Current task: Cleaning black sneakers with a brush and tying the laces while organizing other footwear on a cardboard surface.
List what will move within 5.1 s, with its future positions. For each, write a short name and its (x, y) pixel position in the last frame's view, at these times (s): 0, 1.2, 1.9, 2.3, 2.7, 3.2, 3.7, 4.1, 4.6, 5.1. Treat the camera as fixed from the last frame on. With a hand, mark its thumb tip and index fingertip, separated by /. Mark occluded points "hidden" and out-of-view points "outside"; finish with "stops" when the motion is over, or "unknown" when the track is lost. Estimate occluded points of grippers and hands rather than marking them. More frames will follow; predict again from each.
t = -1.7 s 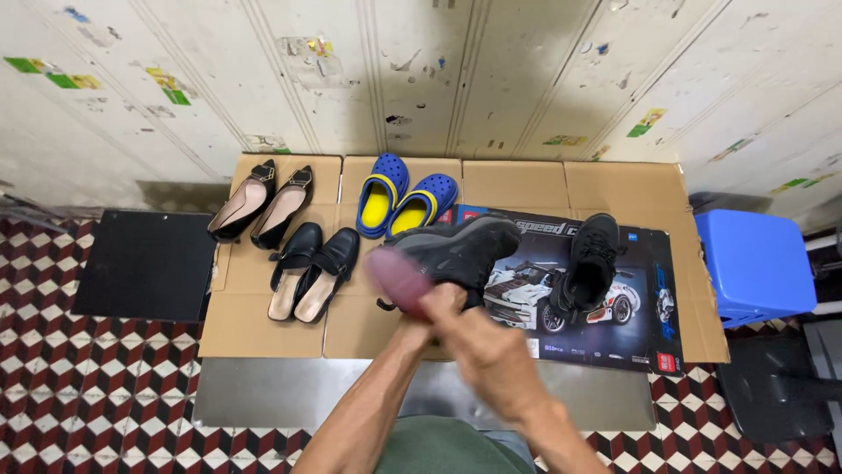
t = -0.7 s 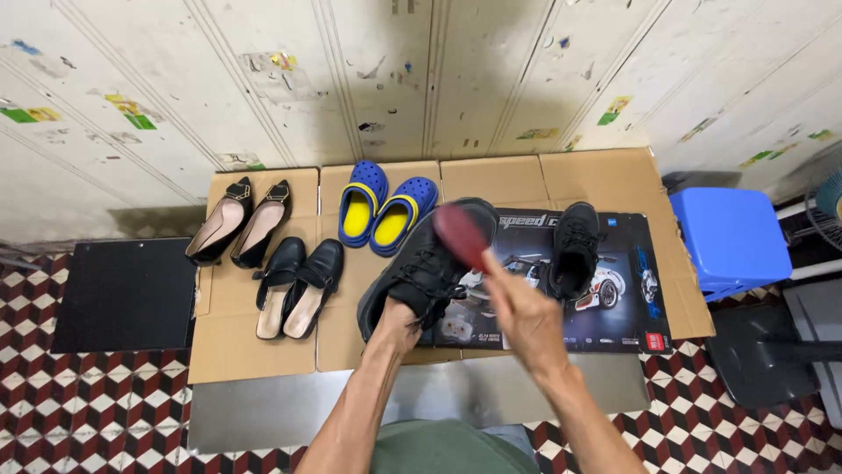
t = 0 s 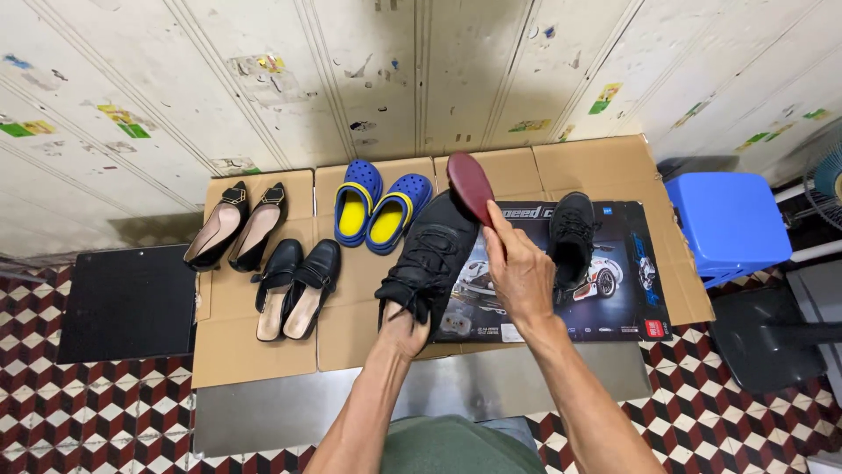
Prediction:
black lace-up sneaker: (429, 263) (412, 229) (459, 288) (446, 291) (433, 309) (442, 297) stops
dark red shoe brush: (474, 192) (475, 317) (512, 287) (492, 285) stops
left hand: (412, 277)/(420, 269) (393, 224)/(393, 217) (456, 280)/(462, 268) (444, 297)/(448, 289) (430, 330)/(433, 327) (435, 306)/(448, 324) (419, 305)/(433, 308) (436, 312)/(442, 316) (441, 313)/(449, 318) (435, 307)/(445, 316)
right hand: (486, 236)/(490, 206) (487, 366)/(494, 333) (514, 325)/(523, 307) (502, 318)/(512, 296) (445, 320)/(450, 322) (446, 355)/(443, 354) (454, 391)/(454, 400) (459, 336)/(463, 325) (465, 339)/(465, 341) (481, 314)/(470, 307)

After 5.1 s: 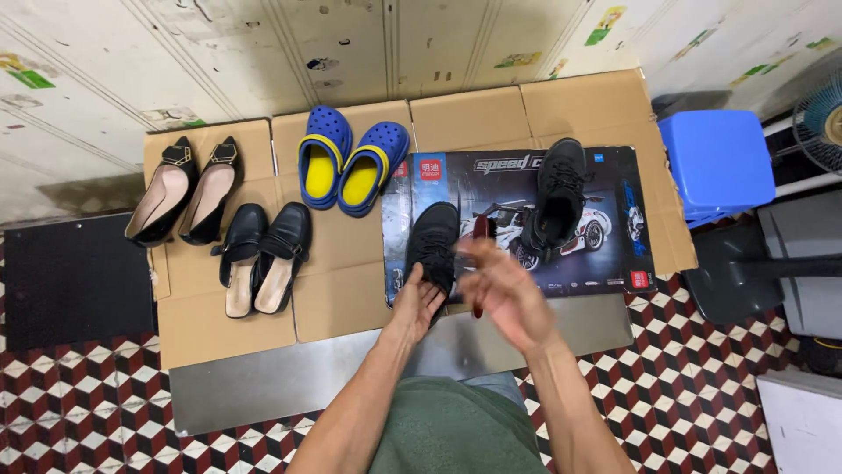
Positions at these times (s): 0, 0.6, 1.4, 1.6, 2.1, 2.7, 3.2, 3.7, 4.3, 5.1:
left hand: (421, 266)/(432, 274) (427, 283)/(427, 264) (326, 236)/(293, 230) (422, 290)/(423, 278) (438, 308)/(427, 286) (433, 287)/(421, 266) (419, 277)/(420, 256) (432, 301)/(415, 292) (430, 308)/(426, 328) (404, 293)/(383, 288)
right hand: (474, 283)/(462, 275) (447, 286)/(456, 277) (566, 247)/(568, 238) (474, 274)/(473, 267) (458, 255)/(460, 259) (452, 287)/(461, 274) (473, 281)/(482, 262) (465, 291)/(465, 286) (443, 300)/(440, 288) (420, 282)/(405, 276)

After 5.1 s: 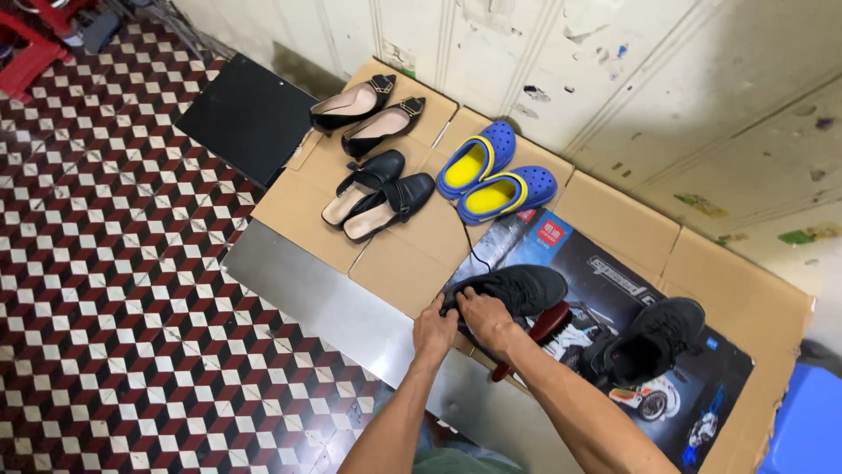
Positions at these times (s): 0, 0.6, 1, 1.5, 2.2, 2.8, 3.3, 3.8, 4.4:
right hand: (472, 314)/(463, 300) (473, 313)/(464, 296) (471, 311)/(466, 300) (470, 311)/(461, 290) (470, 310)/(463, 288) (470, 305)/(468, 296) (469, 308)/(467, 295) (468, 303)/(465, 298) (494, 287)/(489, 282)

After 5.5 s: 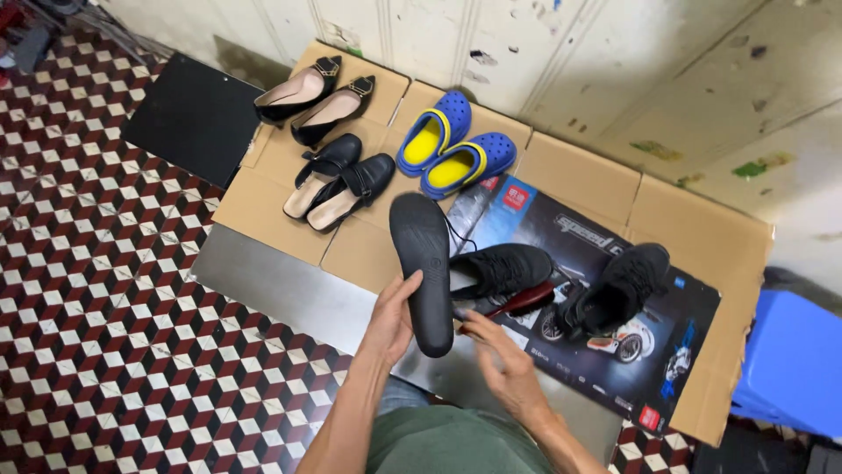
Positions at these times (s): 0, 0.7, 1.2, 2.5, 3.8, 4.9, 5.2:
dark red shoe brush: (526, 299) (540, 319) (551, 257) (624, 298) (541, 260) (465, 268) (533, 252)
black insole: (424, 270) (451, 293) (468, 281) (538, 279) (483, 282) (485, 200) (496, 233)
left hand: (416, 276)/(424, 268) (445, 300)/(455, 286) (454, 284)/(477, 261) (493, 296)/(505, 244) (473, 287)/(480, 287) (471, 200)/(486, 213) (485, 236)/(498, 244)
right hand: (476, 350)/(468, 329) (523, 331)/(519, 334) (548, 288)/(541, 302) (548, 289)/(546, 306) (530, 284)/(555, 274) (461, 304)/(479, 281) (521, 284)/(543, 264)

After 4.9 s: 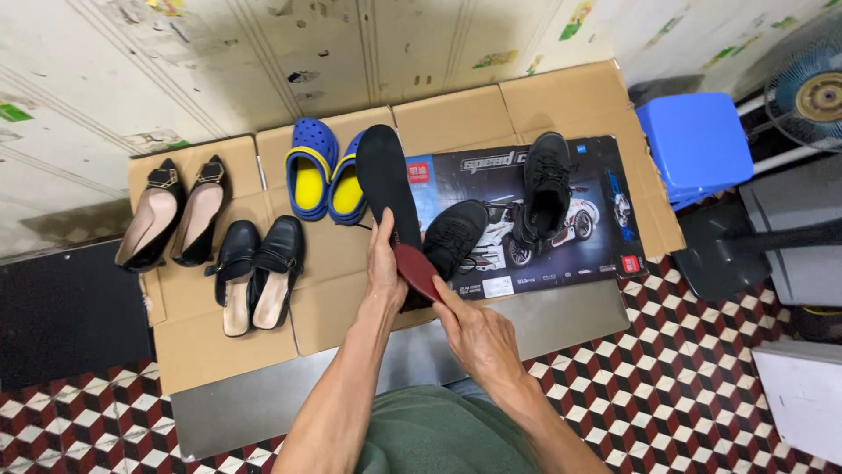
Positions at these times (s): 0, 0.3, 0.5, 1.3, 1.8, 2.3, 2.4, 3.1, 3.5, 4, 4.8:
black lace-up sneaker: (450, 244) (450, 244) (450, 244) (450, 244) (456, 254) (464, 243) (464, 242) (457, 238) (455, 216) (462, 202) (465, 213)
dark red shoe brush: (418, 273) (460, 216) (506, 216) (502, 223) stops
black insole: (391, 204) (420, 224) (420, 220) (492, 276) (478, 346) (474, 325) (466, 323) (482, 296) (474, 274) (473, 270) (470, 264)
left hand: (380, 214)/(400, 213) (414, 233)/(428, 230) (419, 241)/(434, 243) (435, 279)/(425, 282) (429, 302)/(431, 306) (457, 276)/(451, 252) (453, 271)/(446, 255) (460, 264)/(451, 242) (465, 246)/(461, 236) stops
right hand: (439, 309)/(439, 279) (471, 252)/(476, 224) (508, 241)/(522, 216) (493, 294)/(487, 294) (498, 358)/(486, 354) (489, 336)/(487, 327) (484, 332)/(483, 319) (491, 338)/(516, 295) (484, 305)/(496, 285) (461, 267)/(464, 260) (486, 281)/(484, 281)

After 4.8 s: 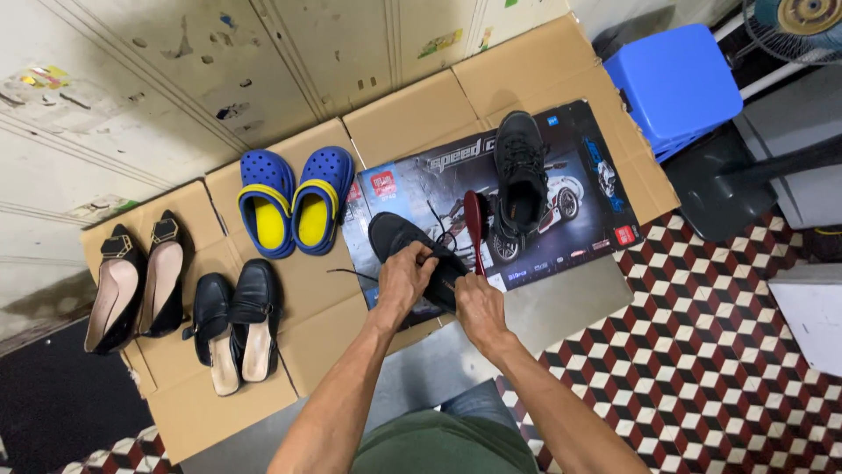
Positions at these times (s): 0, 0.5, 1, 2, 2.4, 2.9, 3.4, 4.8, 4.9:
black lace-up sneaker: (418, 258) (420, 255) (414, 272) (410, 290) (409, 291) (407, 293) (413, 287) stops
left hand: (433, 263)/(427, 257) (434, 266)/(426, 257) (406, 308)/(403, 291) (425, 281)/(422, 269) (425, 294)/(426, 287) (413, 279)/(444, 297) (403, 308)/(394, 305) (403, 299)/(400, 291) (402, 300)/(400, 292)
right hand: (467, 298)/(465, 299) (457, 320)/(444, 292) (422, 341)/(424, 326) (432, 269)/(433, 266) (430, 270)/(429, 264) (434, 299)/(427, 294) (451, 303)/(451, 301) (422, 266)/(418, 254) (425, 268)/(419, 256)

